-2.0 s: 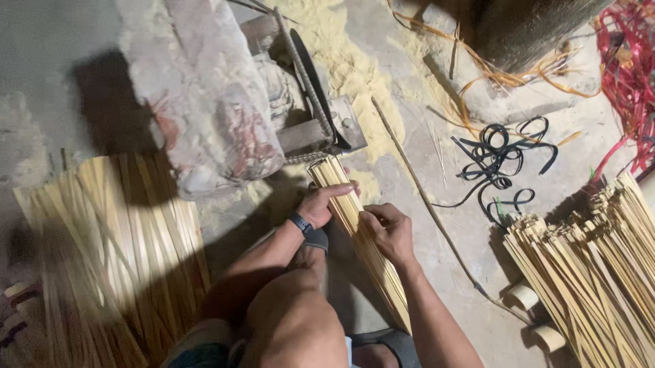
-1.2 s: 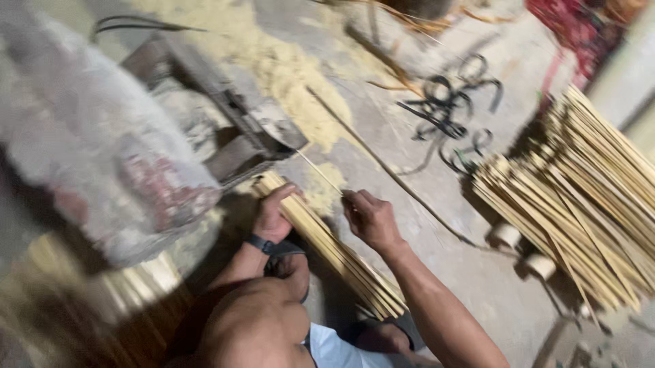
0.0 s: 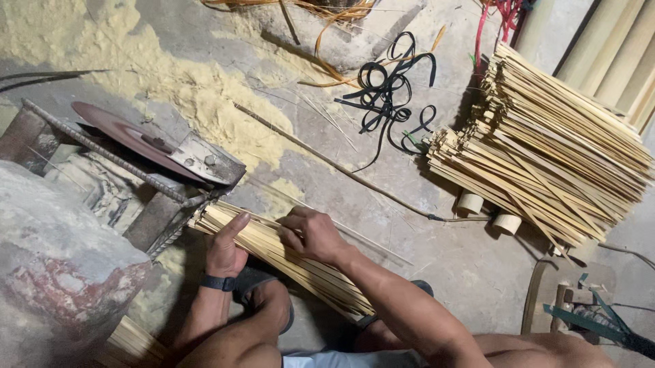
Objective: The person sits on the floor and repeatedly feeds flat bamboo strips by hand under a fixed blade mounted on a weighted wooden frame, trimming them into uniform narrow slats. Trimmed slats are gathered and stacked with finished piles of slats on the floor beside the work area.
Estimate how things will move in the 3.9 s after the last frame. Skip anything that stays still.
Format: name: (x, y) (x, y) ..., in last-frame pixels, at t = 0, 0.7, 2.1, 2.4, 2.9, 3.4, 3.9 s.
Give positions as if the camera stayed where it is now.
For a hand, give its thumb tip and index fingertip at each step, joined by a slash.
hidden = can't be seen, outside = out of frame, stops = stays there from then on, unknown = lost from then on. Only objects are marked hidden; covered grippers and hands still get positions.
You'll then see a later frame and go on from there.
bundle of bamboo strips: (281, 256) (290, 253) (280, 251) (289, 243) stops
thin bamboo strip: hidden hidden (293, 213) (284, 227) stops
left hand: (243, 218)/(239, 207) (243, 210)/(250, 203) (231, 216)/(229, 206) (246, 201)/(249, 194) (245, 198)/(252, 191) stops
right hand: (283, 233)/(280, 224) (262, 206)/(255, 196) (297, 201)/(298, 197) (284, 204)/(279, 192) (251, 189)/(247, 184) (271, 208)/(266, 200) (264, 195)/(253, 183)

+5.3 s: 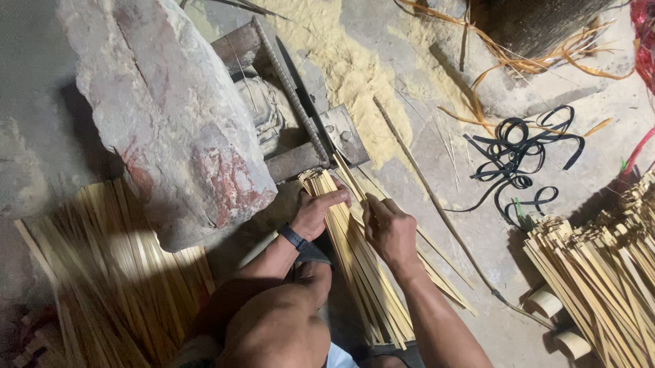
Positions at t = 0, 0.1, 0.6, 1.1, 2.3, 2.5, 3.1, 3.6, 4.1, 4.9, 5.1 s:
left hand: (347, 194)/(351, 193) (342, 190)/(343, 183) (342, 188)/(347, 186) (344, 194)/(352, 193) (342, 196)/(345, 192) (339, 191)/(342, 189) (340, 191)/(345, 187) (350, 192)/(354, 189) (345, 195)/(349, 191) (351, 194)/(355, 196) (347, 198)/(349, 192)
right hand: (371, 208)/(368, 196) (372, 207)/(370, 198) (346, 188)/(352, 174) (362, 202)/(364, 190) (361, 192)/(359, 190) (351, 190)/(353, 187) (349, 194)/(352, 179) (377, 222)/(374, 209) (378, 215)/(377, 199) (377, 223)/(382, 207) (371, 209)/(370, 202)

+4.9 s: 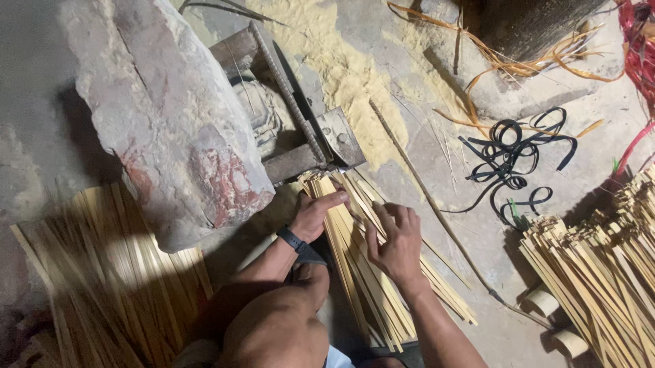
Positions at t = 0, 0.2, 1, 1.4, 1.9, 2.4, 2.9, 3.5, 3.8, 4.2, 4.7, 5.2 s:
right hand: (372, 224)/(377, 207) (367, 209)/(365, 202) (371, 207)/(369, 200) (369, 210)/(366, 199) (369, 225)/(371, 208) (370, 222)/(370, 213) (345, 188)/(350, 180) (349, 199)/(353, 184) (375, 215)/(378, 197) (371, 220)/(369, 213) (372, 217)/(375, 197) (349, 190)/(350, 180)

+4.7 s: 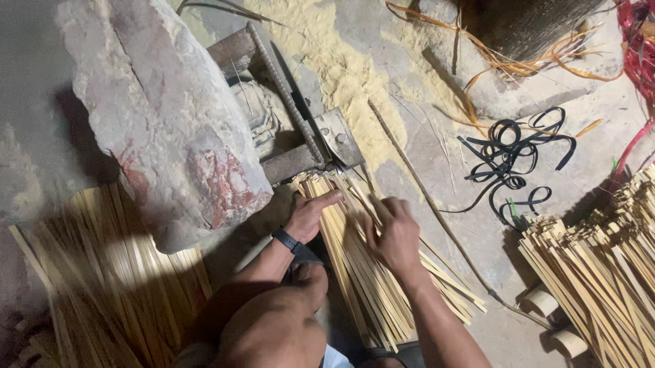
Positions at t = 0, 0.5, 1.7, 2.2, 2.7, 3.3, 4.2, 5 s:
right hand: (370, 216)/(372, 197) (347, 190)/(348, 180) (374, 215)/(368, 202) (356, 200)/(353, 184) (367, 220)/(363, 212) (365, 227)/(365, 218) (350, 192)/(350, 181) (368, 217)/(367, 214)

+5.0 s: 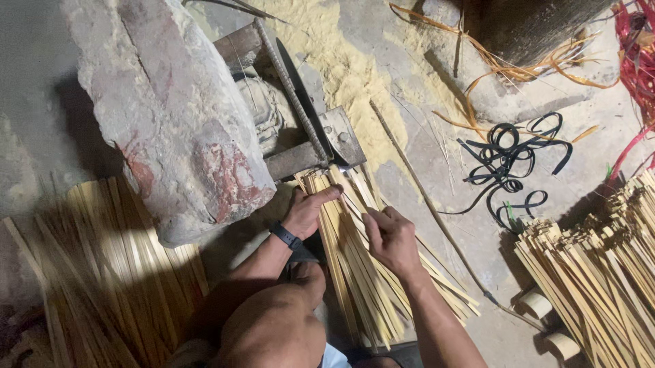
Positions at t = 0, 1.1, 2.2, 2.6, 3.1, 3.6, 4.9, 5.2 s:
right hand: (367, 217)/(366, 214) (365, 219)/(361, 214) (370, 211)/(366, 195) (353, 199)/(354, 197) (363, 226)/(357, 223) (369, 219)/(365, 215) (379, 220)/(372, 214) (361, 194)/(359, 195)

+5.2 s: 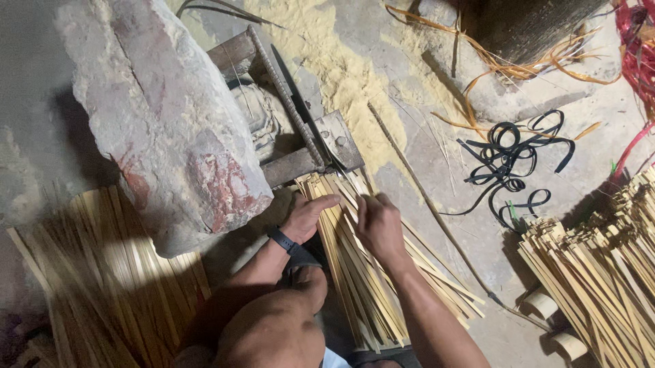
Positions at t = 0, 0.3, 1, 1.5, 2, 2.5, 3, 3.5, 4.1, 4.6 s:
right hand: (360, 197)/(358, 198) (350, 192)/(349, 192) (359, 213)/(355, 195) (365, 221)/(365, 208) (365, 209)/(363, 207) (369, 228)/(376, 211) (374, 216)/(372, 210) (351, 198)/(352, 191) (361, 227)/(360, 220) (362, 227)/(356, 227)

